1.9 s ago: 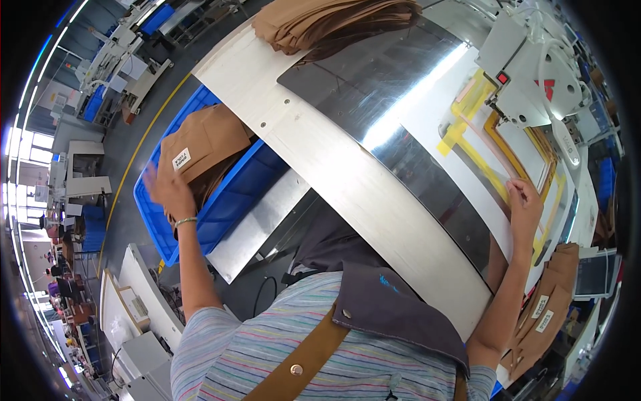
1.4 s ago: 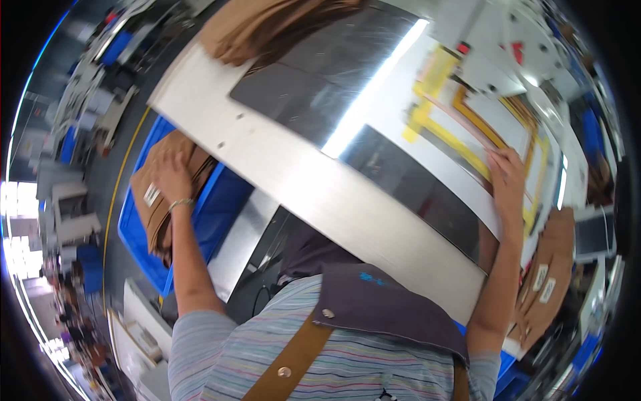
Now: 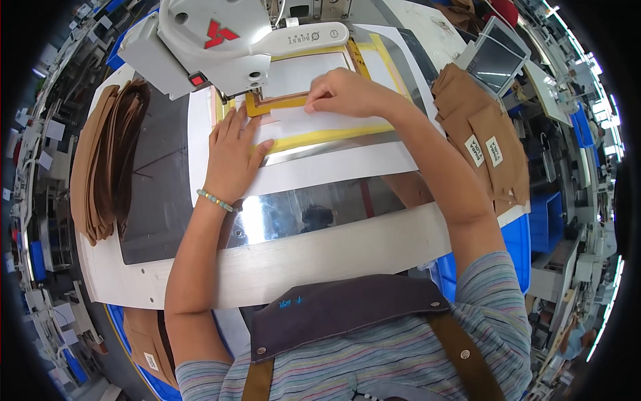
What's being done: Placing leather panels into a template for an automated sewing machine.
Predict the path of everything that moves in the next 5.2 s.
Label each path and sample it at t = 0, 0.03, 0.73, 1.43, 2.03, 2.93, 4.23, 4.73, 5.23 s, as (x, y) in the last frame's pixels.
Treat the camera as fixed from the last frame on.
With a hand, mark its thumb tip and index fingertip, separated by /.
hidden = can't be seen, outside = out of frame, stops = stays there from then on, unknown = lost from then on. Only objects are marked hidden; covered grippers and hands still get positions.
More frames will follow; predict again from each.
large plain brown panel: hidden hidden hidden hidden hidden (78, 178) (159, 157) (168, 153) (252, 103)
right hand: (311, 107)/(313, 109) (311, 106)/(311, 107) (279, 98)/(293, 99) (352, 84)/(350, 83) (353, 75)/(353, 77) (341, 81)/(328, 79) (279, 142)/(268, 133) (252, 152)/(247, 149) (351, 116)/(350, 115)

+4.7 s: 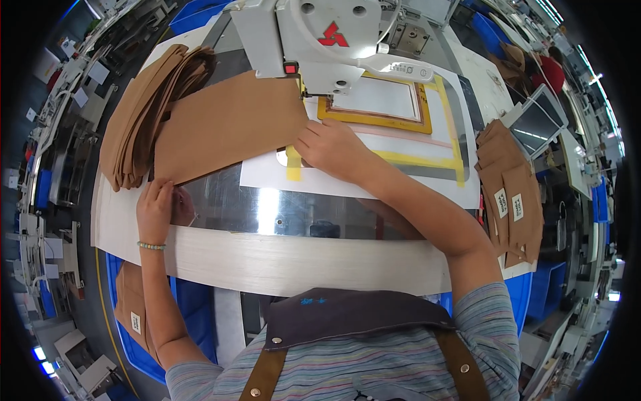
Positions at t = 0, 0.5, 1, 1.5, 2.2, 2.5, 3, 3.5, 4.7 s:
large plain brown panel: (230, 125) (324, 106) (372, 101) (368, 100) (371, 101) (364, 98) (375, 101) stops
small brown pocket piece with white label: (522, 205) (522, 205) (522, 205) (522, 205) (522, 205) (522, 205) (516, 195) (404, 97) (354, 94)
left hand: (167, 191)/(169, 184) (231, 137)/(240, 123) (286, 139)/(300, 120) (282, 140)/(287, 120) (288, 142)/(290, 119) (275, 135)/(279, 120) outside (327, 284)/(364, 258) (315, 99)/(327, 87)
right hand: (309, 151)/(305, 147) (405, 144)/(405, 143) (447, 153)/(449, 143) (439, 155)/(444, 139) (445, 158)/(449, 144) (448, 157)/(451, 143) (514, 202)/(517, 199) (415, 89)/(411, 84) (361, 93)/(356, 91)

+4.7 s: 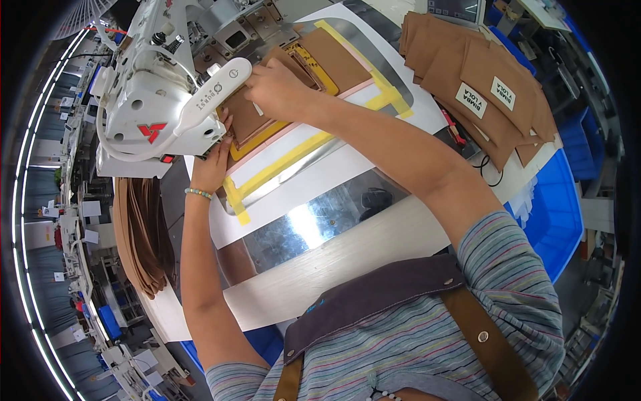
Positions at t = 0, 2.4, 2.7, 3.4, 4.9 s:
small brown pocket piece with white label: (255, 105) (276, 91) (272, 99) (276, 91) (271, 87)
left hand: (228, 137)/(232, 118) (220, 135)/(220, 123) (223, 134)/(222, 123) (225, 128)/(225, 118) (219, 129)/(217, 117)
right hand: (262, 99)/(256, 101) (263, 124)/(247, 137) (259, 112)/(245, 109) (262, 126)/(247, 133) (259, 125)/(246, 132)

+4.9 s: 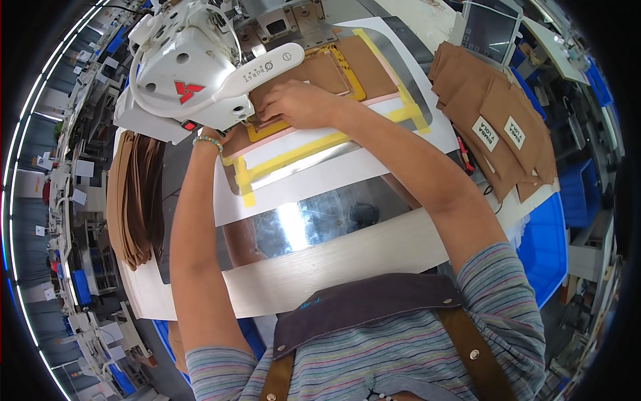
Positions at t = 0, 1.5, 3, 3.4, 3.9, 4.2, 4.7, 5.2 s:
large plain brown panel: (309, 85) (309, 85) (308, 135) (293, 139) (267, 150) (256, 154) (240, 165) (236, 163)
small brown pocket piece with white label: (298, 82) (303, 128) (301, 136) (284, 141) (259, 152) (246, 158) (225, 172) (220, 171)
left hand: (236, 112)/(237, 100) (231, 158)/(233, 142) (282, 160)/(278, 135) (289, 157)/(287, 134) (294, 159)/(289, 134) (287, 158)/(284, 133) (274, 155)/(267, 136) (248, 188)/(250, 165)
right hand: (281, 115)/(266, 120) (288, 119)/(272, 122) (356, 113)/(339, 102) (337, 118)/(324, 107) (317, 126)/(303, 117) (303, 131)/(290, 123) (316, 140)/(302, 129) (291, 174)/(273, 170)

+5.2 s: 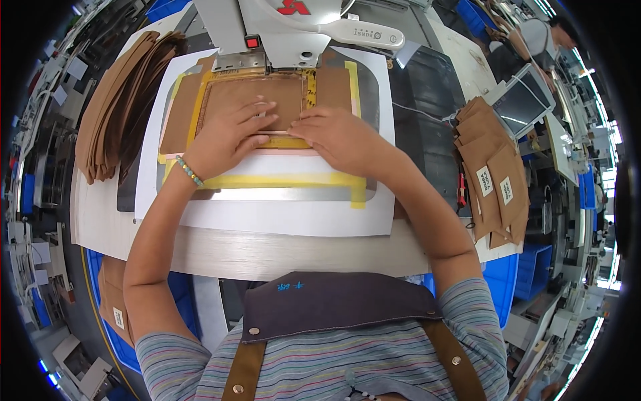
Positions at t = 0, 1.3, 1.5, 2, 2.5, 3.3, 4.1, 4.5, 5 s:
large plain brown panel: (258, 108) (257, 88) (257, 81) (260, 76) (266, 79) (317, 78) (90, 182) (117, 304) (122, 302)
small brown pocket piece with white label: (253, 104) (250, 83) (251, 76) (253, 71) (254, 75) (254, 75) (91, 171) (111, 308) (114, 316)
left hand: (259, 138)/(271, 116) (276, 121)/(291, 101) (280, 108)/(292, 91) (264, 91)/(274, 79) (187, 88)/(180, 73) (247, 86)/(235, 72) (50, 230)/(50, 241) (125, 359)/(123, 359) (119, 298)/(109, 292)
right hand: (311, 142)/(294, 131) (315, 131)/(299, 113) (322, 118)/(315, 101) (332, 107)/(327, 96) (315, 127)/(304, 106) (331, 134)/(334, 123) (365, 126)/(364, 122) (360, 122)/(361, 121) (361, 122)/(362, 119)

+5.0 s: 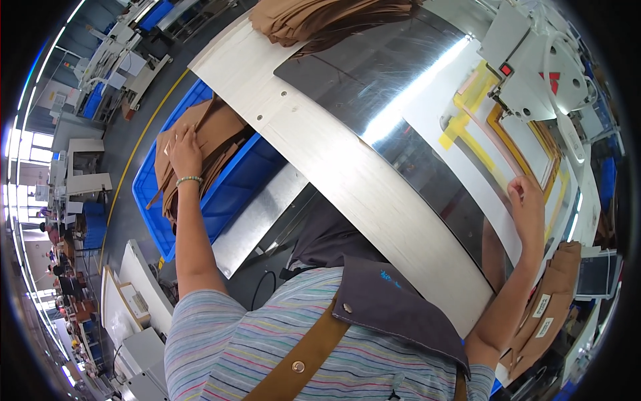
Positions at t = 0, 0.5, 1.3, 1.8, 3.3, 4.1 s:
large plain brown panel: (195, 142) (192, 141) (194, 128) stops
small brown pocket piece with white label: (178, 145) (178, 141) (184, 138) stops
left hand: (196, 137)/(190, 125) (200, 129)/(190, 122) (199, 109)/(188, 104) (471, 171)/(490, 154) (480, 158)/(484, 122) (478, 153)/(481, 121)
right hand: (514, 189)/(515, 188) (514, 190)/(515, 188) (513, 201)/(521, 181) (496, 216)/(510, 198) (504, 136)/(502, 134) (537, 183)/(535, 178)

